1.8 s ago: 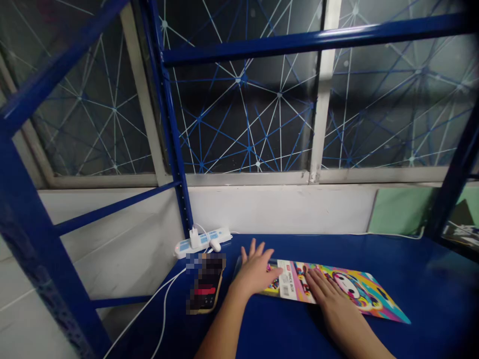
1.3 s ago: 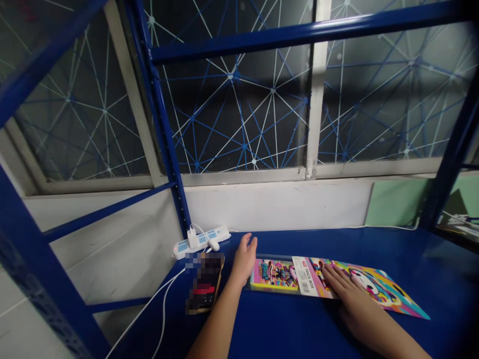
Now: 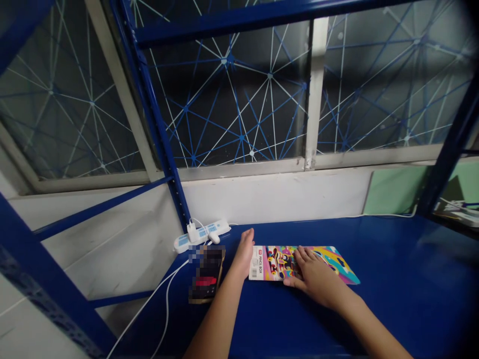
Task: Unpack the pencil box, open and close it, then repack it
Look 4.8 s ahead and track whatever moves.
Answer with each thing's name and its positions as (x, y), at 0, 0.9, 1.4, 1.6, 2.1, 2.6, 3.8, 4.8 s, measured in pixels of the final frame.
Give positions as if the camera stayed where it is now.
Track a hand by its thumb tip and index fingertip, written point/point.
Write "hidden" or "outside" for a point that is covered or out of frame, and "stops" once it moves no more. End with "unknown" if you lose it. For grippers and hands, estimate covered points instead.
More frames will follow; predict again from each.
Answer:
printed cardboard backing card: (301, 264) (297, 276) (303, 276) (299, 272) (303, 277) (294, 283) (293, 286) (288, 243)
right hand: (285, 279)/(293, 251) (341, 263)/(331, 265) (349, 266)/(343, 265) (346, 268)/(348, 269) (349, 277)/(345, 275) (337, 287)/(328, 267) (317, 276)/(320, 263) (327, 279)/(324, 258)

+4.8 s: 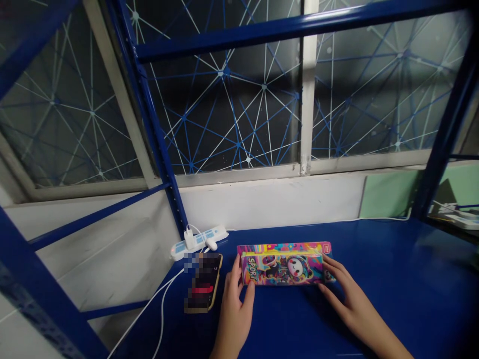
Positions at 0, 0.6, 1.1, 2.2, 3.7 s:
colorful cartoon pencil box: (283, 268) (282, 268) (287, 273) hidden (268, 273)
printed cardboard backing card: (284, 248) (283, 250) (290, 264) (293, 277) (333, 269)
clear plastic blister tray: (284, 268) (284, 268) (288, 275) hidden (270, 275)
left hand: (247, 278)/(237, 258) (248, 281)/(241, 261) (246, 278)/(237, 268) (239, 284)/(243, 273) (271, 300)/(275, 278)
right hand: (323, 285)/(320, 263) (323, 293)/(320, 262) (328, 285)/(323, 275) (293, 350)/(283, 330) (306, 286)/(294, 270)

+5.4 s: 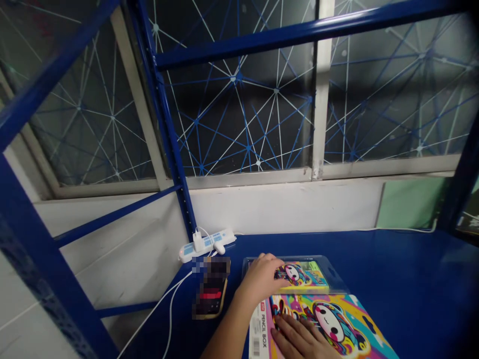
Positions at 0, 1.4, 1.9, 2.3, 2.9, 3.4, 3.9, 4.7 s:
colorful cartoon pencil box: (292, 275) (290, 267) (288, 268) (288, 267) (286, 264) (286, 262) (286, 252) (304, 317)
printed cardboard backing card: (317, 328) (311, 308) (303, 287) stops
clear plastic blister tray: (293, 275) (290, 267) stops
left hand: (290, 284)/(288, 269) (288, 270)/(284, 259) (296, 301)/(284, 257) (297, 306)/(286, 258) (297, 290)/(281, 253) (284, 266)/(273, 245) (273, 258)/(270, 243) (276, 348)/(273, 297)
right hand: (283, 358)/(272, 334) outside/(268, 312) (302, 264)/(299, 257) (302, 271)/(300, 256) (299, 258)/(296, 249) (296, 253)/(294, 244) (306, 251)/(302, 245) (350, 349)/(333, 326)

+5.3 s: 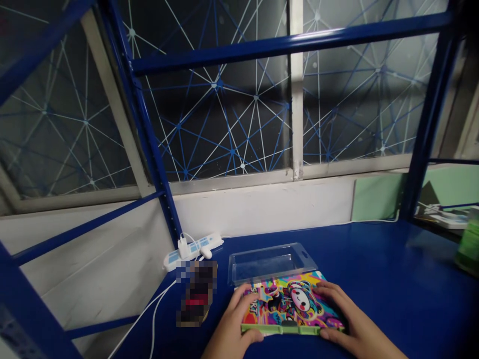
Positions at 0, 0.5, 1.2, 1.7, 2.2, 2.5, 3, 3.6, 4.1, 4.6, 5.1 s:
colorful cartoon pencil box: (288, 307) (287, 306) (288, 306) (289, 310) (292, 311) (297, 314) (291, 307) (293, 313) (291, 305) stops
left hand: (250, 341)/(260, 298) (252, 332)/(255, 290) (253, 333)/(247, 279) (255, 339)/(237, 272) unknown
right hand: (322, 326)/(313, 292) (324, 326)/(314, 290) (323, 326)/(313, 292) (327, 298)/(319, 290) (327, 286)/(322, 279) (329, 294)/(323, 290) (323, 323)/(317, 283) (326, 297)/(325, 281) (272, 298)/(273, 292) (279, 293)/(276, 292) (289, 294)/(282, 284)

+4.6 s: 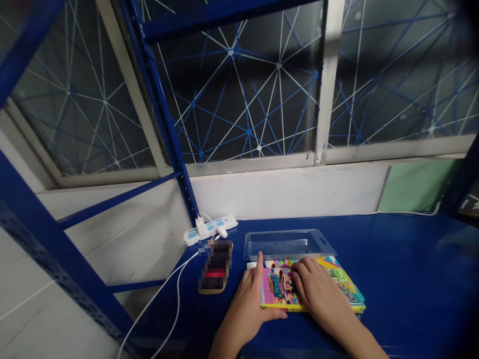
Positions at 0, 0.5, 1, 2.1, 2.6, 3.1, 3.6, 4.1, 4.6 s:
colorful cartoon pencil box: (308, 288) (307, 288) (311, 294) (308, 294) (311, 294) (313, 296) (312, 296) (312, 297) (311, 289)
left hand: (283, 320)/(259, 255) (277, 298)/(250, 252) (272, 302)/(277, 277) (278, 316)/(282, 284) (283, 327)/(280, 280) (280, 333)/(270, 266) (248, 338)/(262, 274) (267, 325)/(260, 269) (258, 285)/(257, 266)
right hand: (295, 274)/(292, 273) (307, 276)/(299, 267) (368, 296)/(362, 291) (351, 288)/(348, 284) (363, 289)/(360, 289) (373, 281)/(367, 280) (369, 282)/(364, 282) (371, 280)/(365, 283) (366, 281)/(358, 272)

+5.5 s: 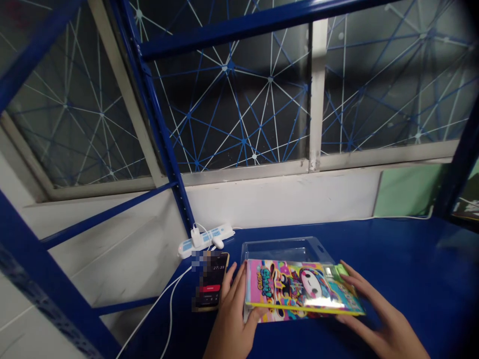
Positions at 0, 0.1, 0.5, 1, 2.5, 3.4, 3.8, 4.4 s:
colorful cartoon pencil box: (301, 288) (298, 271) (285, 245) (283, 255) (278, 252) (282, 264) stops
printed cardboard backing card: (292, 313) (292, 313) (292, 313) (292, 313) (326, 313) (378, 271) (378, 269) (382, 270)
clear plastic blister tray: (284, 251) (284, 251) (284, 251) (286, 255) (284, 251) (290, 262) stops
left hand: (255, 303)/(249, 265) (253, 288)/(247, 256) (257, 262)/(250, 249) (255, 263)/(250, 249) (291, 252)/(288, 242) (299, 265)/(297, 253) stops
right hand: (343, 312)/(341, 278) (338, 292)/(335, 264) (308, 252)/(306, 233) (307, 256)/(302, 246) (316, 283)/(325, 285) (360, 251)/(361, 247) (360, 251)/(361, 247) (365, 252)/(367, 250)

